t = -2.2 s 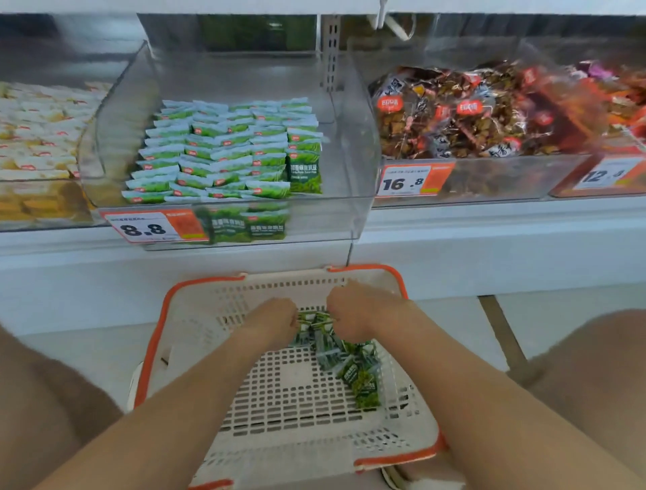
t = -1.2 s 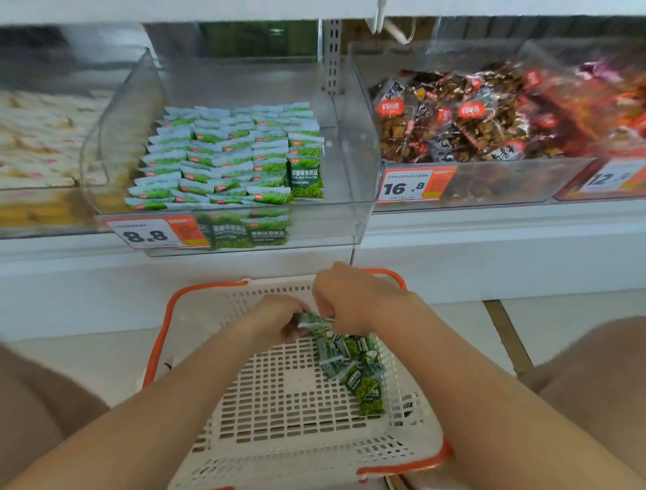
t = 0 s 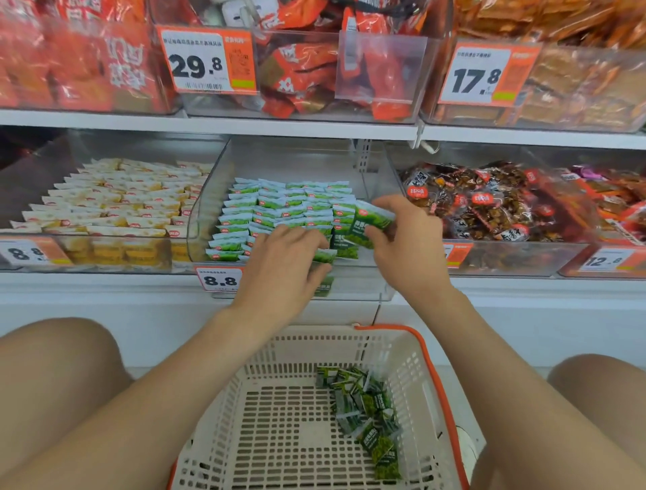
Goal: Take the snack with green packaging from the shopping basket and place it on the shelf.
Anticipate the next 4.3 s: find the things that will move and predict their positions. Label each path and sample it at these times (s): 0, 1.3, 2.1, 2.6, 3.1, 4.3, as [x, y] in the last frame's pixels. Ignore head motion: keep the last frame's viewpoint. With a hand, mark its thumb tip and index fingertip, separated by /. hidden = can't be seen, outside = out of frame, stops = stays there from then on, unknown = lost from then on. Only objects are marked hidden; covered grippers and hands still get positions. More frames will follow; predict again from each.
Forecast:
green pea snack packet: [369, 224] [349, 246] [349, 246] [349, 246] [349, 246] hidden
green pea snack packet: hidden hidden [338, 382] [326, 365] [333, 325] [349, 245]
left hand: [331, 262]/[327, 247] [331, 356]/[329, 358] [326, 384]/[329, 375] [319, 347]/[324, 353] [318, 327]/[335, 336] [322, 246]/[324, 232]
right hand: [369, 228]/[374, 206] [362, 334]/[364, 327] [368, 368]/[369, 369] [362, 358]/[348, 345] [340, 331]/[340, 321] [358, 244]/[365, 229]

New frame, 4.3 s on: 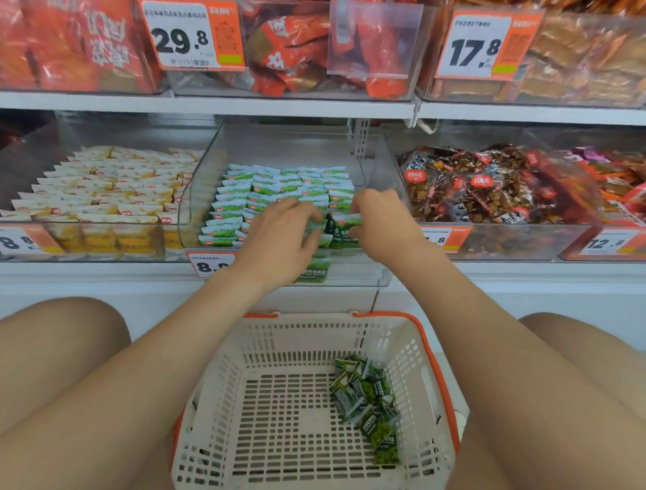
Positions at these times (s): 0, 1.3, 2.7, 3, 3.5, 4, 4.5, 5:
green pea snack packet: hidden hidden [324, 359] [340, 305] [349, 237] [351, 228] [341, 244] [342, 244]
left hand: [317, 229]/[319, 216] [347, 352]/[351, 349] [311, 350]/[326, 354] [315, 309]/[340, 314] [333, 243]/[335, 229] [319, 233]/[318, 226] [315, 235]/[315, 233] [333, 249]/[320, 254]
right hand: [355, 228]/[361, 213] [379, 338]/[387, 332] [334, 391]/[337, 342] [335, 314]/[341, 305] [347, 232]/[348, 233] [348, 227]/[354, 206] [347, 238]/[355, 222] [361, 231]/[356, 225]

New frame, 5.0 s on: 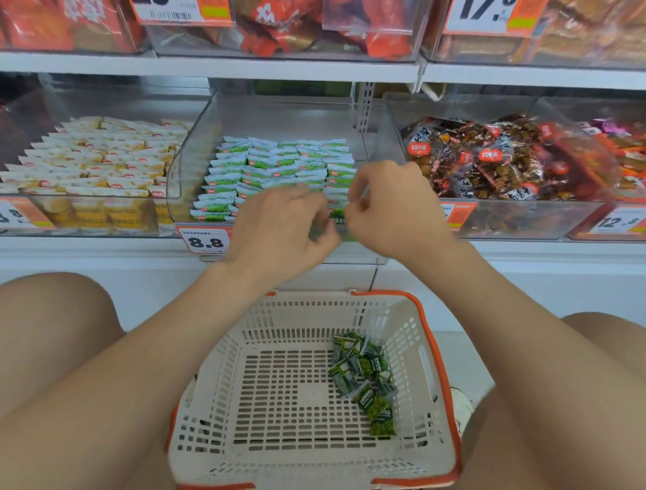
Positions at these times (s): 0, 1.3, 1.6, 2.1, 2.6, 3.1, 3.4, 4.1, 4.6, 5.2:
green pea snack packet: hidden [344, 362] [348, 343] [358, 276] [348, 216] [342, 220] [342, 234] stops
left hand: [328, 225]/[315, 230] [340, 365]/[335, 350] [341, 340]/[344, 330] [347, 270]/[351, 288] [335, 226]/[330, 211] [301, 212]/[315, 218] [303, 211]/[314, 216] [348, 266]/[330, 278] [358, 391]/[354, 394] [368, 410]/[366, 383]
right hand: [358, 206]/[354, 200] [386, 321]/[389, 322] [373, 328]/[359, 314] [355, 277]/[353, 264] [353, 209]/[350, 192] [353, 212]/[344, 201] [352, 215]/[355, 208] [378, 232]/[368, 238] [389, 345]/[387, 345] [387, 334]/[391, 332]

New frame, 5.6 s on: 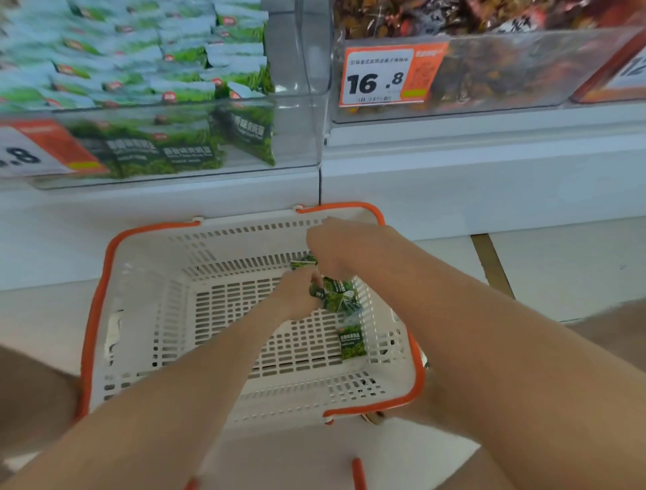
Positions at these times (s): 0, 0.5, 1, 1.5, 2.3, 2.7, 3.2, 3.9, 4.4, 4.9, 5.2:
green pea snack packet: [325, 293] [245, 235] [205, 148] [235, 96] [237, 122] [240, 133] stops
green pea snack packet: hidden hidden hidden hidden hidden hidden hidden hidden [311, 270] [288, 263] [261, 243]
left hand: [323, 303]/[320, 286] [240, 243]/[235, 234] [154, 110]/[166, 92] [143, 77]/[186, 70] [138, 70]/[173, 52] [147, 81]/[189, 74] [147, 50]/[159, 58] [292, 272]/[292, 277] [304, 276]/[307, 277] [264, 258]/[276, 254] [230, 253]/[252, 250]
right hand: [331, 259]/[321, 254] [237, 235]/[256, 186] [172, 118]/[223, 141] [232, 82]/[257, 74] [212, 95]/[243, 76] [231, 100]/[249, 93] [243, 23]/[244, 19] [342, 245]/[332, 243] [339, 244]/[333, 235] [318, 255]/[307, 242] [253, 265]/[251, 236]

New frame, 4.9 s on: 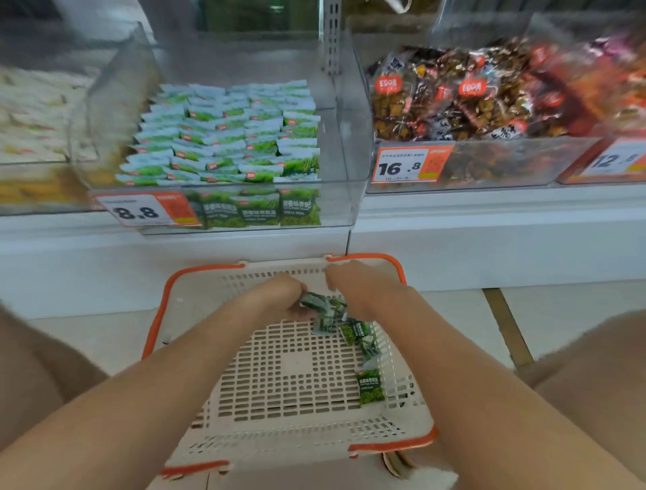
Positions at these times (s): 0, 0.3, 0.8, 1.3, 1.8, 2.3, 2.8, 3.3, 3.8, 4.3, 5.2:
green pea snack packet: [317, 304] [303, 285] [314, 181] [313, 146] [310, 85] [310, 89] [310, 92] [320, 101] stops
green pea snack packet: [369, 386] [369, 386] [369, 386] [369, 386] [369, 386] [369, 386] [369, 386] [369, 386] [369, 386] [360, 390] [284, 241]
left hand: [298, 299]/[309, 295] [279, 292]/[296, 290] [289, 201]/[293, 210] [298, 173]/[303, 155] [272, 154]/[256, 114] [278, 162]/[262, 124] [267, 149]/[251, 119] [306, 269]/[291, 274] [291, 326]/[280, 336] [281, 332]/[268, 344] [265, 266]/[267, 259]
right hand: [347, 298]/[338, 286] [300, 302]/[300, 279] [287, 166]/[302, 171] [307, 140]/[306, 123] [325, 85]/[324, 77] [325, 72]/[316, 64] [329, 87]/[320, 80] [339, 262]/[334, 267] [359, 361]/[359, 362] [361, 390]/[359, 374] [276, 238]/[275, 231]

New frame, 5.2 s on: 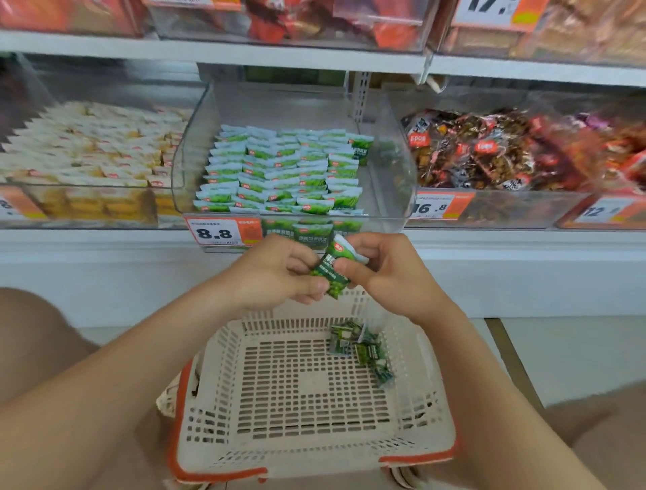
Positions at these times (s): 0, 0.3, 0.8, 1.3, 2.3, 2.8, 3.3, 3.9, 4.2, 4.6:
green pea snack packet: [338, 265] [368, 182] [357, 147] [361, 156] [362, 150] [362, 150] [362, 150] [362, 150] [362, 150] hidden
green pea snack packet: [383, 373] [383, 373] [383, 373] [383, 373] [383, 373] [366, 353] [347, 328] [345, 256] [346, 195] [365, 137]
left hand: [327, 285]/[325, 279] [322, 205]/[320, 197] [312, 192]/[306, 182] [312, 194]/[308, 184] [345, 309]/[328, 318] [333, 319]/[319, 329] [325, 317]/[319, 307] [332, 280]/[330, 260] [334, 217]/[327, 189] [315, 190]/[309, 171]
right hand: [337, 262]/[334, 256] [373, 185]/[377, 176] [376, 126]/[368, 115] [371, 128]/[361, 118] [376, 326]/[371, 323] [381, 382]/[375, 377] [343, 335]/[352, 331] [334, 258]/[363, 264] [341, 192]/[351, 199] [380, 134]/[385, 121]

